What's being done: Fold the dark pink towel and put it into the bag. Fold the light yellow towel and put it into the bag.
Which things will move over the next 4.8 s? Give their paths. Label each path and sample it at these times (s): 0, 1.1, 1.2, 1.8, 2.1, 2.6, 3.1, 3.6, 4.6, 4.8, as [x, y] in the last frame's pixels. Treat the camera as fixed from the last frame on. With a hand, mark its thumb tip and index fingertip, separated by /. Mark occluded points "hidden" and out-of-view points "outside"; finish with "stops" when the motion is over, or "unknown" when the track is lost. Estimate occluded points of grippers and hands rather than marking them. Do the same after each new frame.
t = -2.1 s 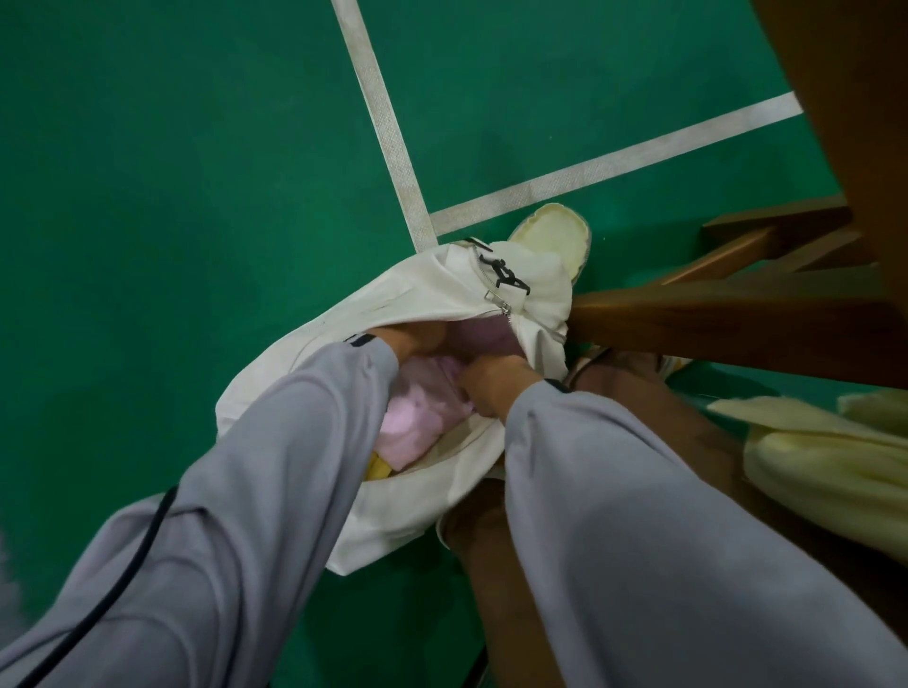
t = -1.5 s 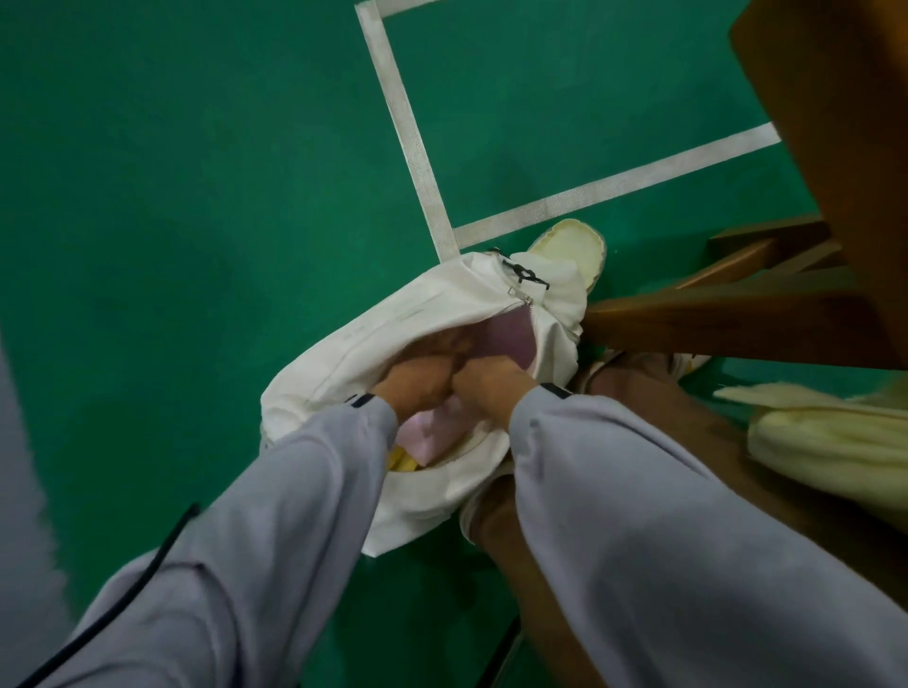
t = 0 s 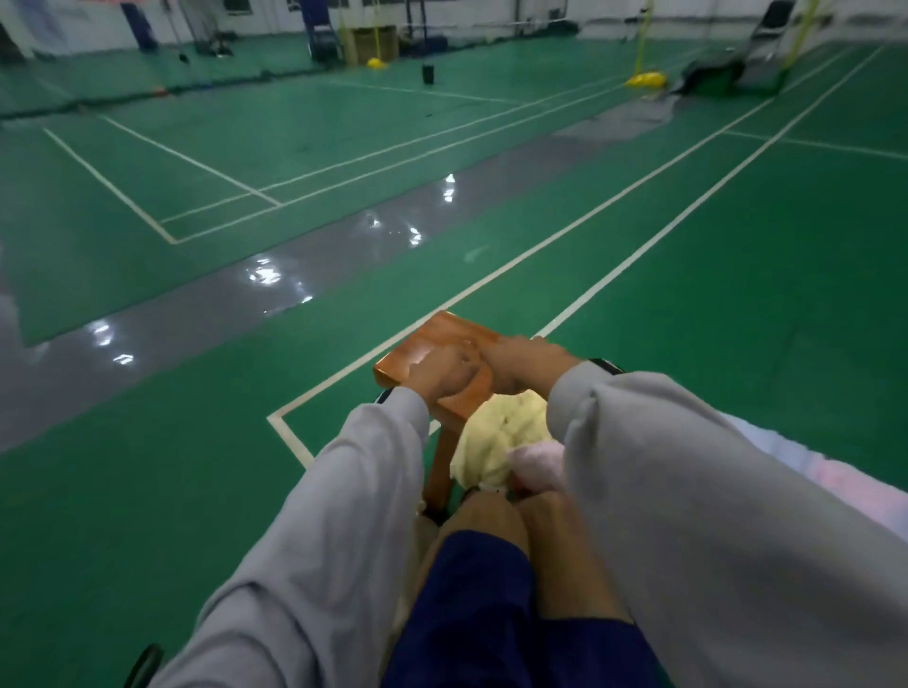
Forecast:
light yellow towel: [522, 418] [594, 341] [630, 317] [662, 277] [679, 227] [679, 272] [676, 263] [690, 268] [711, 272] [713, 282]
left hand: [476, 361]/[468, 369] [599, 229]/[605, 254] [620, 210]/[631, 233] [572, 198]/[570, 182] [603, 156]/[622, 158] [576, 182]/[574, 168] [541, 145]/[564, 133] [550, 161]/[573, 146] [562, 164]/[583, 160] [563, 171]/[577, 175]
right hand: [492, 377]/[480, 364] [621, 329]/[616, 370] [656, 317]/[617, 369] [742, 191]/[735, 203] [815, 145]/[765, 172] [822, 185]/[836, 165] [854, 168]/[852, 142] [830, 173]/[842, 165] outside [888, 231]/outside

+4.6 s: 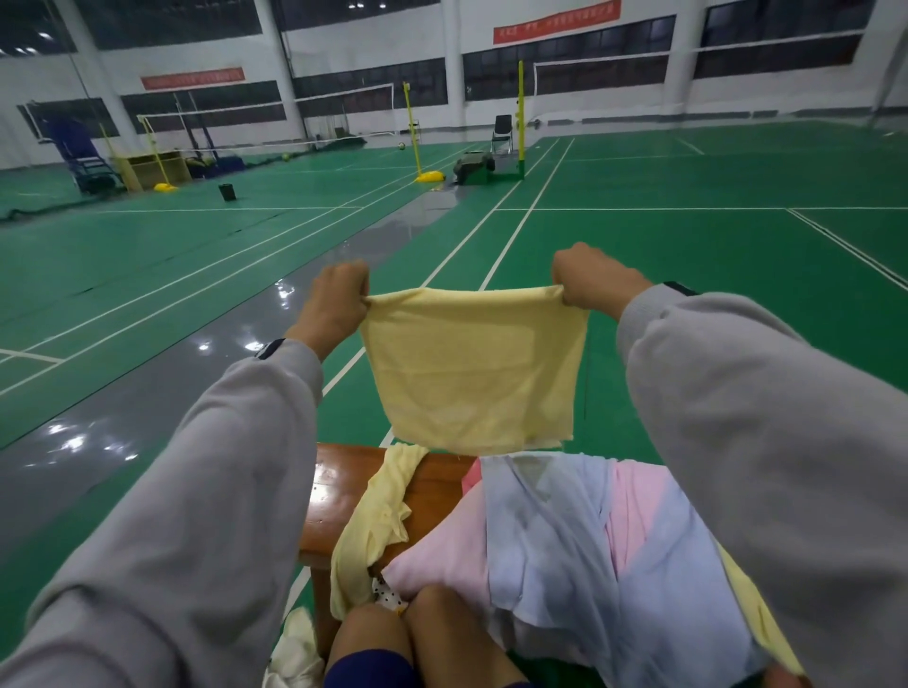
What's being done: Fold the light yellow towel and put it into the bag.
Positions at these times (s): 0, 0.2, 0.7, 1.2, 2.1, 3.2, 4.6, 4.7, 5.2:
light yellow towel: [475, 369] [480, 374] [482, 374] [482, 367] [457, 376] [435, 409] [458, 514] [462, 519] [459, 523]
left hand: [344, 302]/[359, 298] [347, 307]/[361, 307] [375, 314]/[366, 307] [369, 297]/[371, 300] [343, 315]/[345, 315] [317, 393]/[317, 389] [351, 489]/[357, 484] [367, 490]/[364, 495] [390, 508]/[365, 496]
right hand: [581, 288]/[574, 287] [572, 310]/[578, 292] [570, 305]/[581, 305] [569, 290]/[566, 293] [544, 291]/[547, 294] [537, 357]/[537, 362] [539, 459]/[543, 473] [534, 459]/[544, 478] [513, 468]/[511, 470]

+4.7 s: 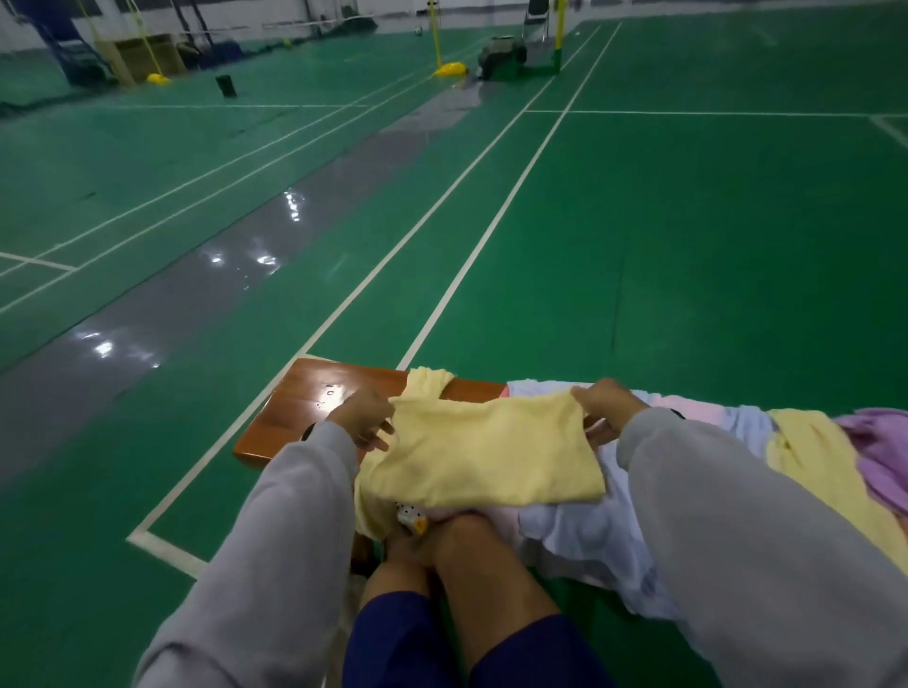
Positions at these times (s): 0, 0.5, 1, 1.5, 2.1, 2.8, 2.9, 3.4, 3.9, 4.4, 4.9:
light yellow towel: [492, 450] [489, 453] [485, 455] [482, 456] [495, 454] [562, 450] [563, 450] [557, 456] [447, 390] [259, 347] [342, 424]
light yellow towel: [377, 489] [377, 489] [377, 489] [377, 489] [377, 489] [377, 489] [377, 489] [377, 489] [377, 489] [377, 489] [330, 426]
left hand: [391, 416]/[388, 421] [416, 435]/[389, 421] [415, 466]/[387, 453] [413, 468]/[393, 467] [480, 414]/[483, 407] [500, 421]/[486, 430] [504, 433]/[482, 444] [525, 431]/[499, 438] [442, 378]/[441, 390] [312, 395]/[297, 395] [390, 409]/[384, 425]
right hand: [574, 391]/[582, 411] [550, 399]/[549, 402] [436, 420]/[446, 428] [411, 417]/[429, 429] [448, 386]/[447, 401] [577, 410]/[594, 412] [566, 417]/[582, 419] [559, 463]/[569, 451] [493, 400]/[487, 402] [371, 412]/[383, 418] [393, 411]/[401, 417]

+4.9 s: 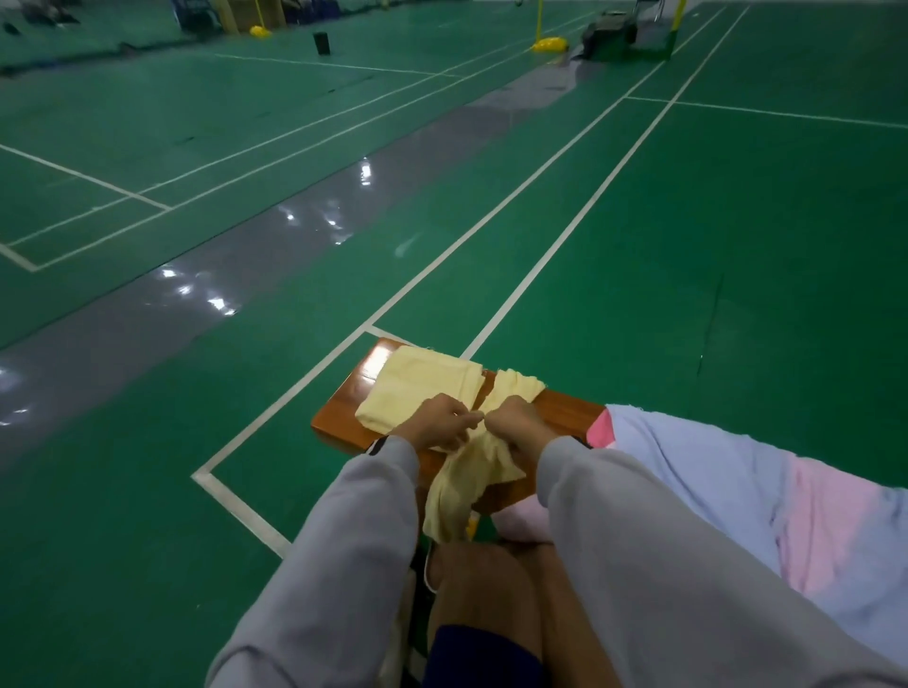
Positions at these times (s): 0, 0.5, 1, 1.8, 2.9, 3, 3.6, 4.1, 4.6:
light yellow towel: [475, 457] [640, 454] [716, 460] [723, 406] [709, 367] [701, 358] [764, 386] [733, 373] [746, 375]
left hand: [482, 415]/[471, 429] [527, 282]/[536, 313] [595, 292]/[561, 292] [499, 276]/[471, 289] [453, 235]/[459, 229] [442, 228]/[461, 217] [450, 260]/[457, 274] [430, 222]/[442, 224] [428, 228]/[441, 232]
right hand: [485, 418]/[494, 427] [526, 298]/[525, 331] [642, 292]/[584, 334] [718, 241]/[707, 253] [736, 230]/[772, 226] [737, 235]/[747, 216] [782, 234]/[768, 245] [798, 212]/[779, 225] [823, 214]/[815, 225]

